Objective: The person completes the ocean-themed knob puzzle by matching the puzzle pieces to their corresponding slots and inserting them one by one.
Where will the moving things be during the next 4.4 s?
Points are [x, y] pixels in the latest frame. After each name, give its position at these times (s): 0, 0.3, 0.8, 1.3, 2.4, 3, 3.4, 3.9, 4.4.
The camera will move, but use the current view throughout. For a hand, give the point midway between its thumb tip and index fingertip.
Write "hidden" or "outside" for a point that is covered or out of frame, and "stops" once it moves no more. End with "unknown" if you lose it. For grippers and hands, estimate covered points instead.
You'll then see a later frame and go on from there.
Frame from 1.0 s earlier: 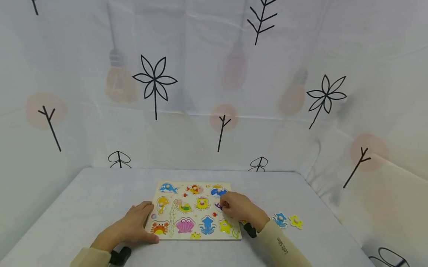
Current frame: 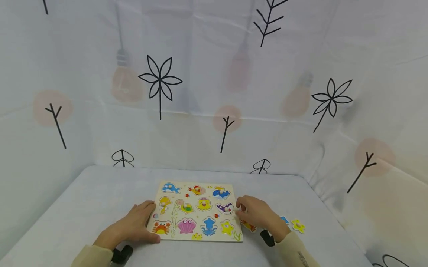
red and orange crab puzzle piece: [249, 225] [249, 225] [249, 224] [248, 224] [238, 219] [213, 216] [192, 216] [174, 221] [162, 225]
right hand: [242, 214] [247, 219] [252, 224] [252, 226] [242, 221] [216, 220] [195, 220] [177, 222] [170, 225]

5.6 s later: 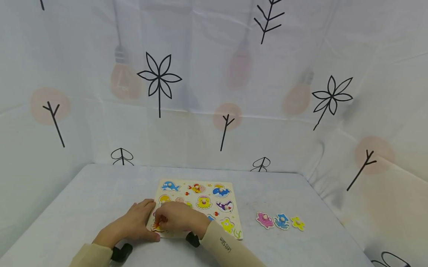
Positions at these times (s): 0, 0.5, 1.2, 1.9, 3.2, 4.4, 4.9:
right hand: [163, 227] [162, 228] [167, 225] [217, 218] [264, 214] [270, 220] [265, 218]

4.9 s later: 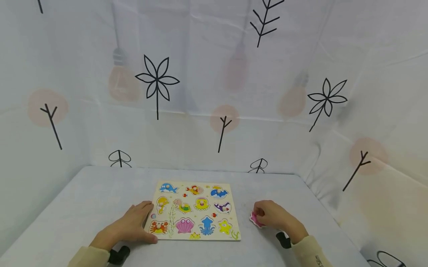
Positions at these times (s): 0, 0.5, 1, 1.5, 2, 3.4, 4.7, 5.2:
pink shell puzzle piece: [257, 219] [251, 218] [241, 218] [220, 215] [202, 221] [183, 226] stops
right hand: [263, 219] [256, 219] [246, 218] [224, 217] [204, 224] [185, 229] stops

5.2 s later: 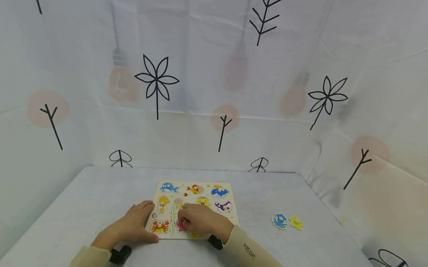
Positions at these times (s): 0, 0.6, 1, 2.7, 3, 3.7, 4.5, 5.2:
blue squid puzzle piece: [280, 220] [280, 220] [280, 220] [280, 220] [280, 220] [279, 221] [274, 219] [244, 215]
right hand: [187, 227] [199, 224] [229, 219] [276, 216] [281, 216] [287, 221] [282, 218] [251, 214]

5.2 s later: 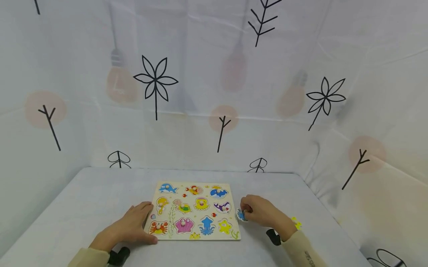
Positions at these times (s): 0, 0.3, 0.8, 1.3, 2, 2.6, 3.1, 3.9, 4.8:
blue squid puzzle piece: [243, 215] [231, 216] [215, 222] [208, 226] stops
right hand: [250, 214] [237, 216] [220, 221] [212, 225] [210, 228] [210, 227] [227, 223] [274, 219] [293, 216]

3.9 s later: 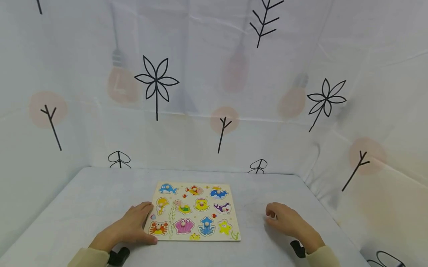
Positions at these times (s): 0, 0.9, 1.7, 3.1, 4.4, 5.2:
yellow starfish puzzle piece: hidden hidden hidden [282, 220] [237, 220] [225, 227]
right hand: [275, 220] [293, 218] [298, 223] [289, 222] [241, 221] [228, 227]

